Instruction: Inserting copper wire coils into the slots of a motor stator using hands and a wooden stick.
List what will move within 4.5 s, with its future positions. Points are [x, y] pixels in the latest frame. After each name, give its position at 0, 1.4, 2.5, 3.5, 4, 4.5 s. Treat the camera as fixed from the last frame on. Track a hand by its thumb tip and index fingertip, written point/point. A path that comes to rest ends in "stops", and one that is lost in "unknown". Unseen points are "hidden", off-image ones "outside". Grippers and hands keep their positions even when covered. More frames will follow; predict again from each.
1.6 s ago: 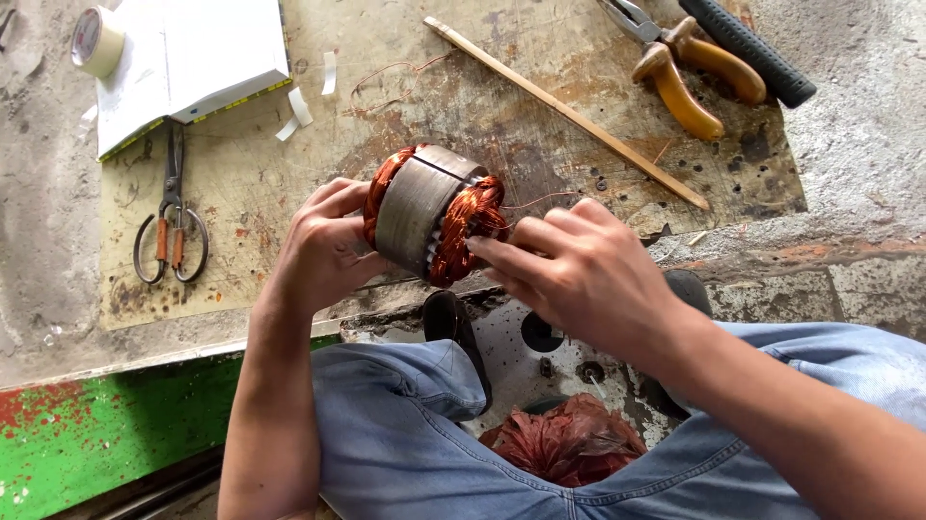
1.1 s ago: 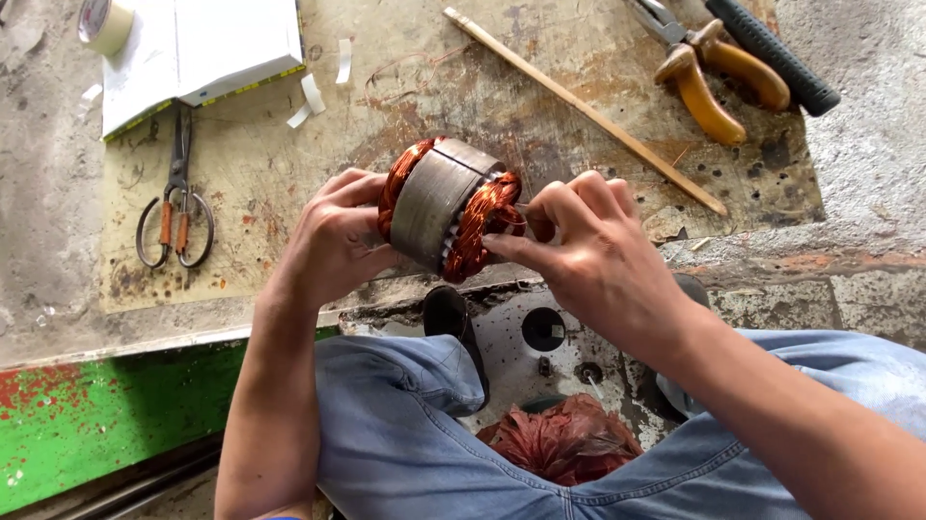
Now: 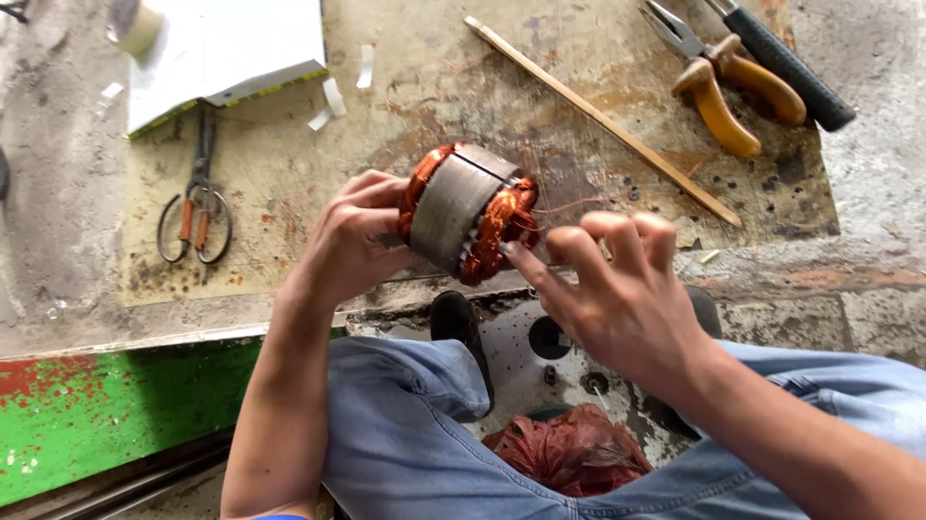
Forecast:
left hand: [439, 251]/[432, 234] [413, 201]/[427, 186] [432, 200]/[439, 186] [390, 172]/[409, 152] [393, 187]/[427, 151] [453, 135]/[483, 143]
right hand: [545, 278]/[511, 247] [529, 225]/[534, 223] [523, 251]/[533, 226] [581, 196]/[576, 194] [696, 126]/[713, 59] [660, 166]/[674, 102]

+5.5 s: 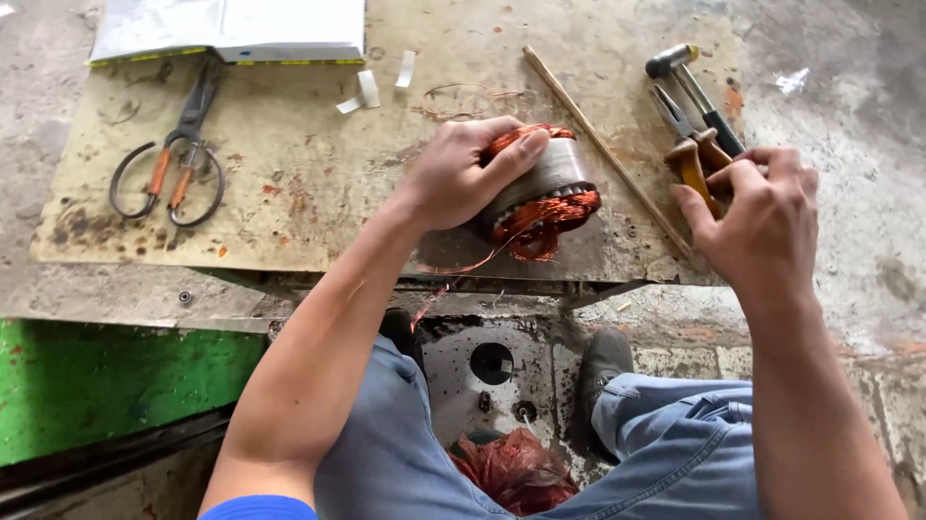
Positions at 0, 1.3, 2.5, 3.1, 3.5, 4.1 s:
orange-handled pliers: [696, 150] [610, 303] [612, 284] stops
left hand: [539, 147]/[526, 173] [538, 150]/[520, 175] [537, 153]/[495, 179] stops
right hand: [683, 198]/[722, 186] [595, 337]/[621, 335] [592, 317]/[626, 311] [593, 320]/[628, 309] [595, 318]/[631, 317] [595, 318]/[624, 310]

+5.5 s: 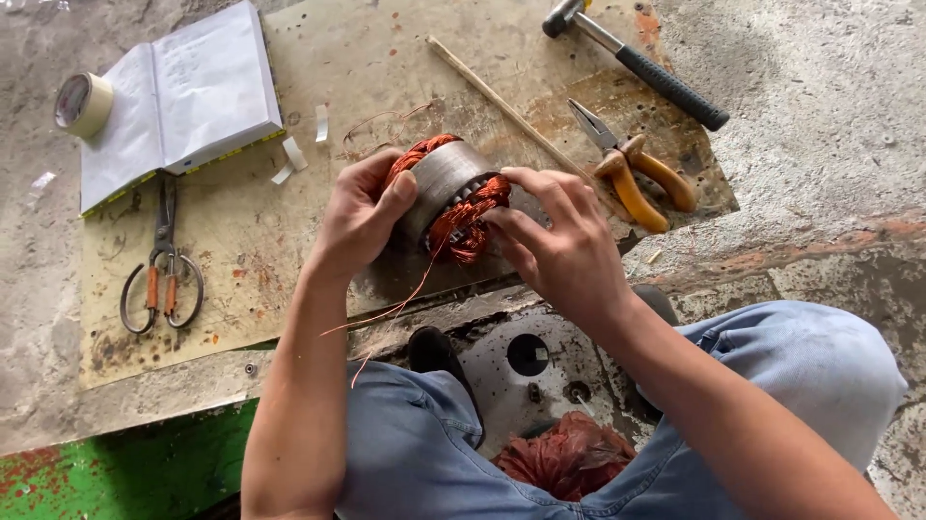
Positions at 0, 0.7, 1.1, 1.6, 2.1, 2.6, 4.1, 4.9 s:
motor stator with copper coils: [447, 196] [446, 192] [449, 190] [453, 194] [443, 201] [420, 207] [405, 220] [422, 210]
orange-handled pliers: [624, 159] [624, 159] [624, 159] [642, 144] [568, 275] [547, 275] [549, 271] [583, 265]
left hand: [414, 179]/[424, 191] [423, 183]/[424, 196] [417, 179]/[417, 196] [416, 188]/[414, 195] [413, 192]/[410, 200] [402, 197]/[391, 208] [390, 203]/[382, 223] [402, 198]/[400, 215]
right hand: [493, 229]/[487, 213] [494, 220]/[498, 170] [510, 209]/[523, 159] [633, 170]/[667, 171] [569, 310]/[604, 316] [549, 305]/[585, 318] [546, 302]/[580, 317] [579, 299]/[611, 301]

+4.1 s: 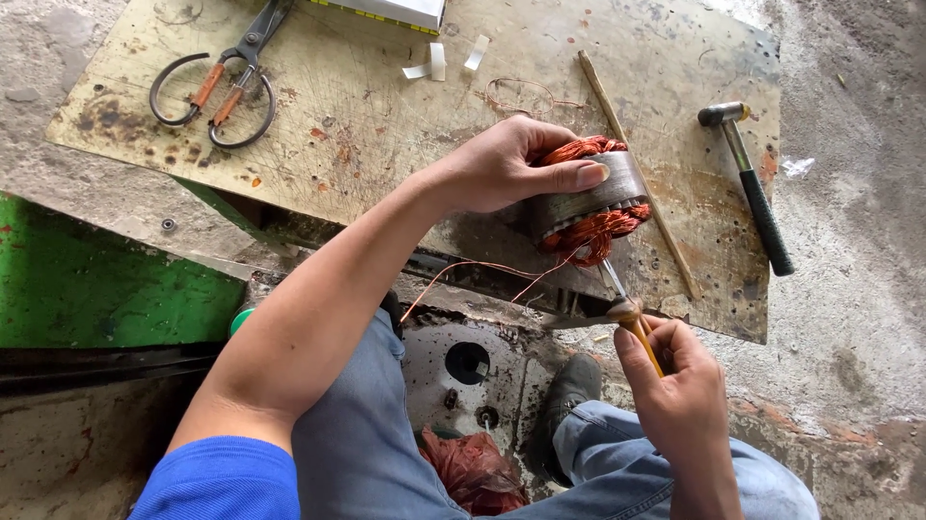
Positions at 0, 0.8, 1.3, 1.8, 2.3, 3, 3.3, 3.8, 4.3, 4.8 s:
motor stator with copper coils: [590, 198] [602, 199] [605, 198] [598, 200] [613, 198] [618, 195] [609, 196] stops
orange-handled pliers: [628, 312] [654, 323] [733, 238] [712, 227] stops
white insulation strip: hidden hidden hidden [600, 243] [600, 243] [690, 232] [660, 218] stops
left hand: [599, 177]/[555, 186] [604, 179]/[567, 190] [607, 178]/[600, 170] [589, 186]/[586, 136] [608, 187]/[615, 131] [612, 183]/[618, 131] [590, 123]/[608, 140] [573, 151]/[599, 143] [589, 191]/[612, 175] [586, 199]/[613, 175]
right hand: [621, 337]/[640, 365] [650, 351]/[673, 366] [719, 266]/[745, 282] [616, 253]/[649, 227] [613, 253]/[637, 245] [703, 262]/[723, 252] [627, 268]/[624, 251] [653, 252]/[638, 242] [625, 241]/[622, 231] [628, 273]/[620, 269]

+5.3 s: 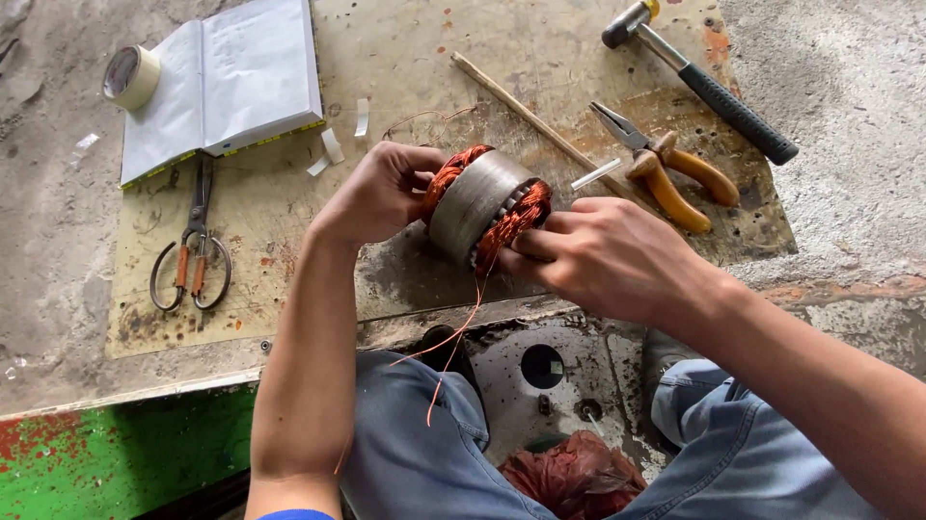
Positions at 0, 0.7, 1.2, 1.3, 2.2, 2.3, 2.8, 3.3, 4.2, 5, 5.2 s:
left hand: [464, 204]/[482, 173] [468, 206]/[476, 181] [472, 209]/[483, 175] [471, 209]/[482, 173] [466, 210]/[474, 179] [466, 209]/[474, 179] [465, 206]/[471, 184] [459, 197]/[430, 212] [454, 204]/[469, 172] [457, 193]/[473, 167] [462, 187]/[473, 162]
right hand: [537, 268]/[536, 274] [542, 257]/[534, 268] [541, 250]/[546, 268] [540, 253]/[551, 268] [538, 232]/[546, 220] [539, 231]/[537, 218] [538, 227]/[532, 199] [527, 228]/[519, 220] [547, 249]/[535, 254] [559, 226]/[552, 208] [542, 230]/[540, 198]

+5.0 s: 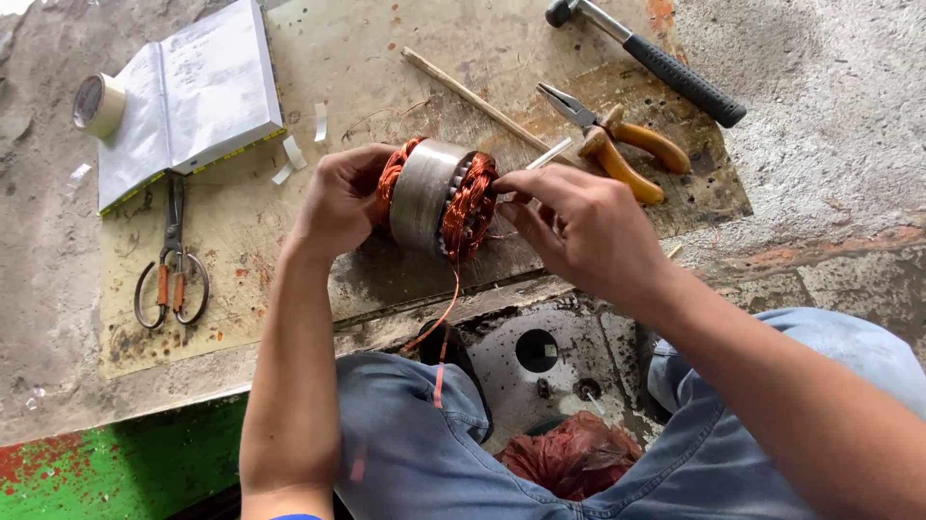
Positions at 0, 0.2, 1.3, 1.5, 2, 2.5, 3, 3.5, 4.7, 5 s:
wooden stick: [518, 130] [518, 130] [518, 130] [518, 130] [518, 130] [518, 130] [518, 130] [518, 130] [519, 113] [517, 82]
left hand: [406, 186]/[417, 159] [409, 179]/[415, 153] [421, 196]/[422, 194] [418, 201]/[421, 199] [414, 203]/[410, 206] [413, 196]/[419, 192] [405, 201]/[424, 186] [403, 203]/[418, 177] [415, 206]/[433, 165] [417, 208]/[435, 159]
right hand: [501, 208]/[495, 191] [486, 213]/[483, 182] [473, 212]/[483, 220] [473, 211]/[486, 222] [473, 212]/[484, 220] [479, 211]/[483, 214] [476, 212]/[484, 209] [474, 216]/[491, 203] [542, 132]/[574, 136] [548, 88]/[573, 101]

